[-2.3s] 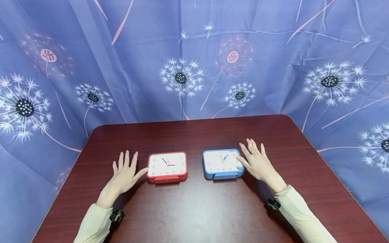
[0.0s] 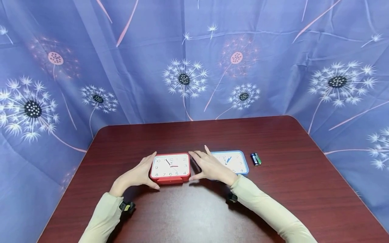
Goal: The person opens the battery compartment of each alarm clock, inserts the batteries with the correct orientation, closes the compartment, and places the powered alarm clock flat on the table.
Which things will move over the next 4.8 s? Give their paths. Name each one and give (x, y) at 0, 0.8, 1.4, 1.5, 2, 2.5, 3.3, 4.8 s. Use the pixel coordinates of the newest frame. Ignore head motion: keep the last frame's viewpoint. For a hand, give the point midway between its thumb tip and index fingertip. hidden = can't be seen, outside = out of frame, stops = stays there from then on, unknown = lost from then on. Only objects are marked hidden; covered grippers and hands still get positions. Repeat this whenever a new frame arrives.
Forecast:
right hand: (191, 166) (184, 165) stops

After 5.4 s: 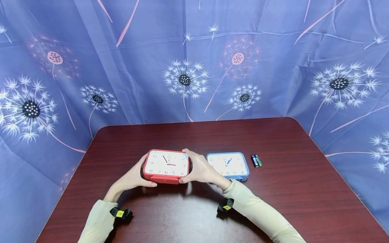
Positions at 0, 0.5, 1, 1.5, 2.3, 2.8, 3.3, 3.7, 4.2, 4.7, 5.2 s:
red alarm clock: (167, 166) (166, 165) (166, 163) (165, 162) (163, 160) (162, 160) (162, 160) (162, 159) (161, 160) (162, 161) (165, 163)
left hand: (156, 166) (157, 165) (157, 164) (156, 163) (155, 161) (161, 168) (166, 170) (165, 168) (164, 167) (166, 166) (169, 168)

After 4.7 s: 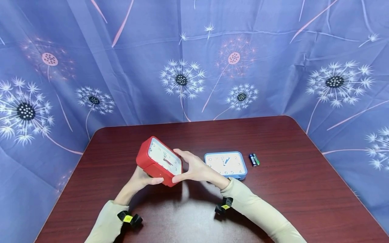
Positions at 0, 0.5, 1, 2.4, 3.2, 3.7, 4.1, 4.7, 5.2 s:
red alarm clock: (160, 161) (162, 163) (164, 164) (170, 159) (171, 159) (169, 159) (169, 160) (169, 164) (170, 169)
left hand: (163, 167) (166, 168) (168, 168) (171, 164) (169, 163) (165, 163) (165, 164) (165, 167) (166, 171)
right hand: (175, 164) (173, 164) (171, 168) (175, 163) (173, 161) (182, 149) (182, 151) (182, 156) (180, 161)

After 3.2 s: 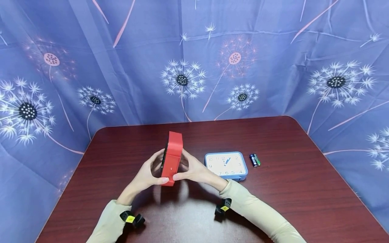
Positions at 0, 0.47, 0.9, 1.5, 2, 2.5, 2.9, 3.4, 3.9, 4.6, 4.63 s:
red alarm clock: (172, 159) (170, 159) (170, 160) (170, 164) (170, 169) (169, 172) (170, 173) (169, 171) (168, 171) stops
left hand: (170, 163) (166, 163) (166, 164) (166, 167) (166, 170) (165, 174) (167, 173) (162, 171) (161, 173) stops
right hand: (174, 161) (183, 149) (183, 151) (183, 156) (181, 161) (180, 167) (181, 168) (182, 167) (181, 168) stops

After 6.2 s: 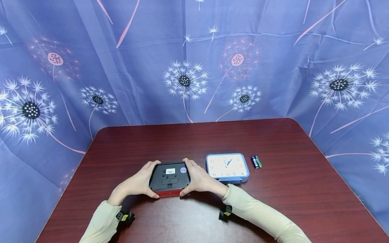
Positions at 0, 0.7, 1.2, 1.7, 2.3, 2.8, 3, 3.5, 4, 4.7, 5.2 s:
left hand: (162, 180) (168, 176) (173, 176) unknown
right hand: (183, 176) (180, 167) (173, 178) (170, 180) (171, 181) (172, 177) (172, 178) (171, 180) (172, 184) (173, 181) (172, 181)

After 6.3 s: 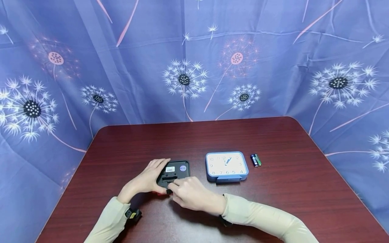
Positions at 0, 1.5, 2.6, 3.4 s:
black battery cover: (170, 192) (178, 207) (181, 206) (181, 206)
right hand: (175, 193) (183, 209) (170, 190) (173, 183)

